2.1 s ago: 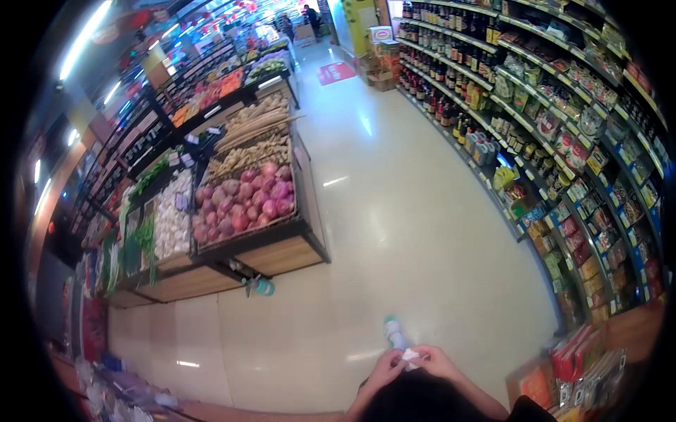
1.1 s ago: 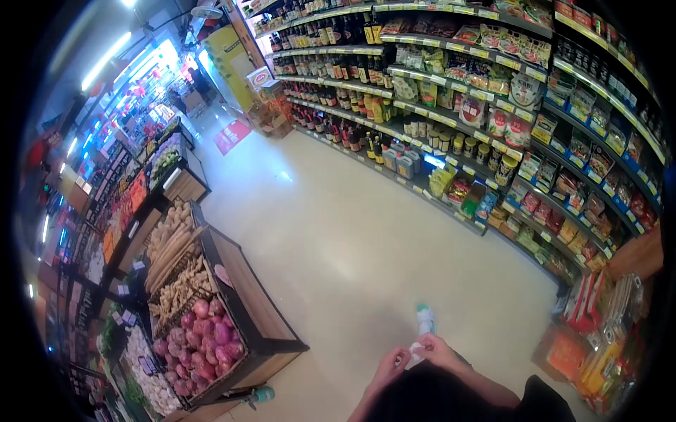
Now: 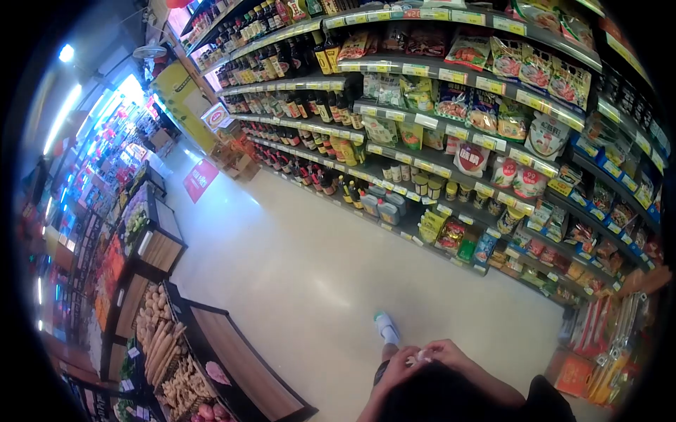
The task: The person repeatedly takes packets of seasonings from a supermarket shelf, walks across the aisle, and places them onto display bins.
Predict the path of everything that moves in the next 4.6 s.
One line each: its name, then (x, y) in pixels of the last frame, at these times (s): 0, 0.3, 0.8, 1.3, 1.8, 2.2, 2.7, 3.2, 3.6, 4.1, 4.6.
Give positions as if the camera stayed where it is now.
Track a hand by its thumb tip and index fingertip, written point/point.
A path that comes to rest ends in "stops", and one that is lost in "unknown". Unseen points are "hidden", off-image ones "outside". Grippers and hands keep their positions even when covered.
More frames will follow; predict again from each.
crumpled white tissue: (424, 357) (400, 295) (406, 181) (404, 44) hidden hidden hidden hidden hidden hidden hidden
red-edged silver seasoning packet: (394, 40) (394, 40) (394, 40) (394, 40) (389, 41) (384, 42) (349, 190) (324, 266) (321, 299) (292, 338) (262, 369)
left hand: (424, 361)/(420, 355) (382, 314)/(377, 310) (357, 228)/(357, 226) (383, 48)/(384, 43) (392, 45)/(393, 40) (376, 37)/(373, 32) (343, 199)/(339, 195) (325, 273)/(321, 270) (327, 309)/(322, 306) (291, 349)/(293, 346) (260, 378)/(257, 377)
right hand: (425, 352)/(423, 354) (402, 290)/(400, 290) (407, 187)/(401, 179) (396, 33)/(395, 38) (395, 29)/(399, 29) (384, 30)/(392, 30) (357, 188)/(356, 192) (327, 258)/(327, 260) (318, 293)/(315, 295) (285, 334)/(284, 337) (254, 368)/(253, 369)

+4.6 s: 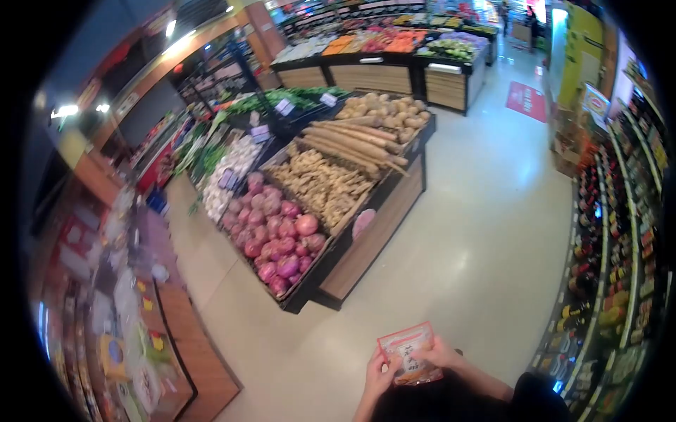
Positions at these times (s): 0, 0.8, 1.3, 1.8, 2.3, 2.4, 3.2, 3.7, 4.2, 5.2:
red-edged silver seasoning packet: (410, 354) (331, 378) (290, 398) (239, 421) outside outside (189, 421) (176, 421) outside (162, 419)
left hand: (398, 360)/(398, 351) (323, 384)/(319, 379) (285, 404)/(285, 398) outside outside outside outside outside outside outside
right hand: (412, 354)/(407, 345) (320, 377)/(317, 373) (275, 398)/(275, 393) (233, 421)/(233, 418) outside outside (178, 421)/(179, 418) (169, 421)/(170, 419) outside outside

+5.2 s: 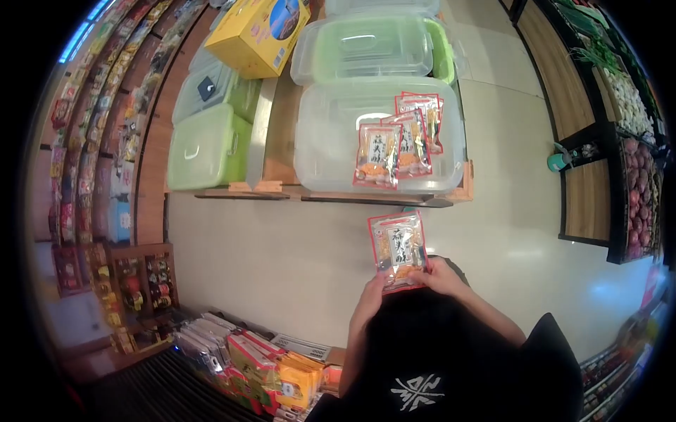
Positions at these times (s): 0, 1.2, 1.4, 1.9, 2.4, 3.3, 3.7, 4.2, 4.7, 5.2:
crumpled white tissue: hidden hidden hidden (368, 253) (415, 313) (448, 387) (478, 390) (530, 382) (557, 407) (560, 410)
red-edged silver seasoning packet: (399, 250) (369, 133) (374, 126) (370, 129) (370, 129) hidden hidden hidden hidden hidden
left hand: (387, 275)/(393, 272) (346, 143)/(350, 159) (354, 145)/(353, 147) (346, 217)/(354, 207) (384, 281)/(395, 272) (441, 357)/(447, 352) (487, 369)/(491, 364) (540, 361)/(542, 356) (546, 366)/(547, 362) (552, 386)/(553, 383)
right hand: (410, 274)/(409, 274) (376, 147)/(382, 161) (390, 147)/(411, 143) (367, 251)/(370, 246) (413, 310)/(425, 307) (450, 390)/(453, 387) (480, 391)/(484, 387) (532, 382)/(533, 376) (558, 407)/(561, 405) unknown

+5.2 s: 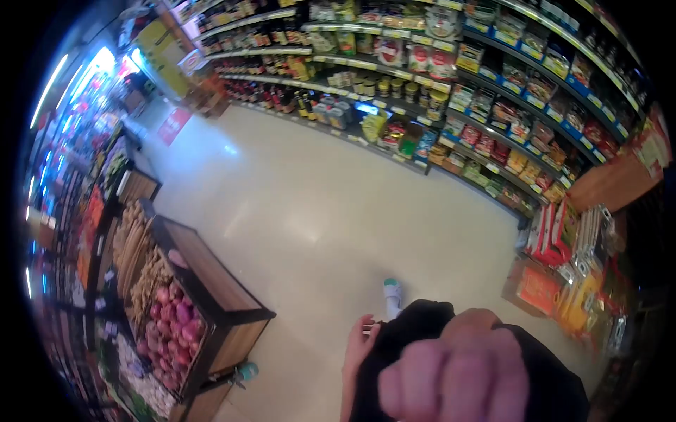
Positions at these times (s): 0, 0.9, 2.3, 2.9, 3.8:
crumpled white tissue: (386, 318) (351, 197) (370, 54) hidden hidden
left hand: (378, 326)/(372, 316) (334, 218)/(332, 215) (347, 70)/(345, 69) outside outside
right hand: outside (349, 196)/(344, 192) (369, 56)/(365, 50) outside outside

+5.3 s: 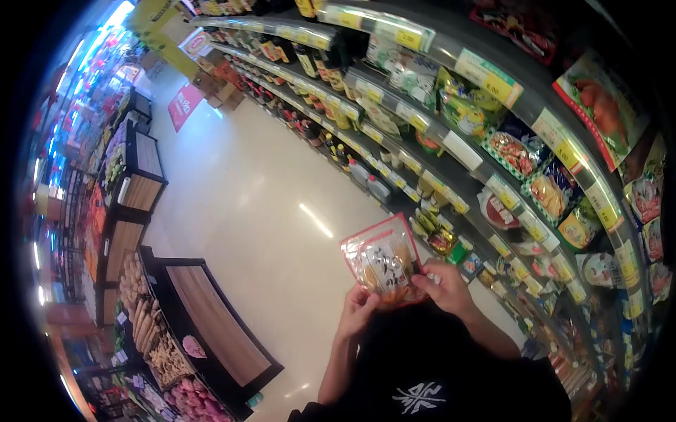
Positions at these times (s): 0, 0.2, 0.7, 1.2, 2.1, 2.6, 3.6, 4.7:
crumpled white tissue: (434, 277) (408, 294) (329, 365) (309, 399) outside hidden hidden hidden
red-edged silver seasoning packet: (383, 264) (365, 281) (310, 352) (289, 388) outside outside outside outside
left hand: (377, 294)/(380, 279) (361, 311)/(366, 295) (313, 373)/(316, 364) (293, 411)/(293, 402) outside outside outside outside
right hand: (413, 280)/(419, 280) (392, 296)/(397, 293) (319, 371)/(323, 365) (294, 407)/(293, 399) outside outside outside outside

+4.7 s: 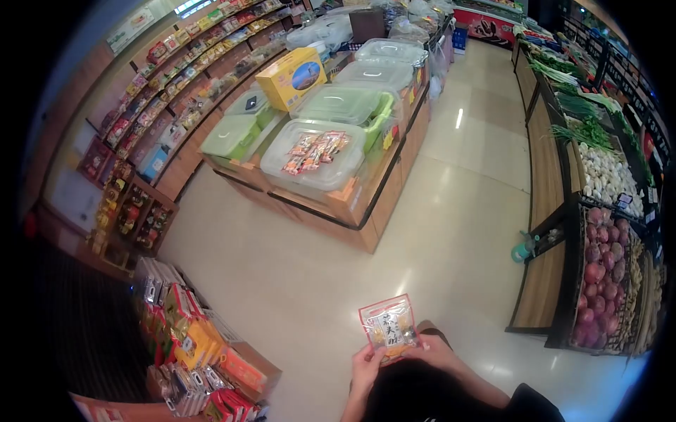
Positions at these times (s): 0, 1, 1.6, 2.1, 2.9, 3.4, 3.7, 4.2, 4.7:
red-edged silver seasoning packet: (389, 328) (384, 227) (339, 207) (287, 212) (276, 205) (283, 177) (293, 167) (298, 154) (305, 141)
left hand: (384, 350)/(385, 342) (388, 244)/(387, 239) (339, 226)/(340, 220) (283, 228)/(284, 223) (273, 215)/(278, 214) (279, 185)/(284, 184) (286, 173)/(290, 172) (296, 152)/(301, 152) (278, 153)/(284, 146)
right hand: (407, 352)/(402, 345) (401, 233)/(400, 232) (350, 212)/(352, 211) (295, 218)/(294, 217) (273, 208)/(277, 205) (278, 177)/(283, 176) (288, 167)/(294, 166) (292, 160)/(297, 160) (296, 159)/(308, 158)

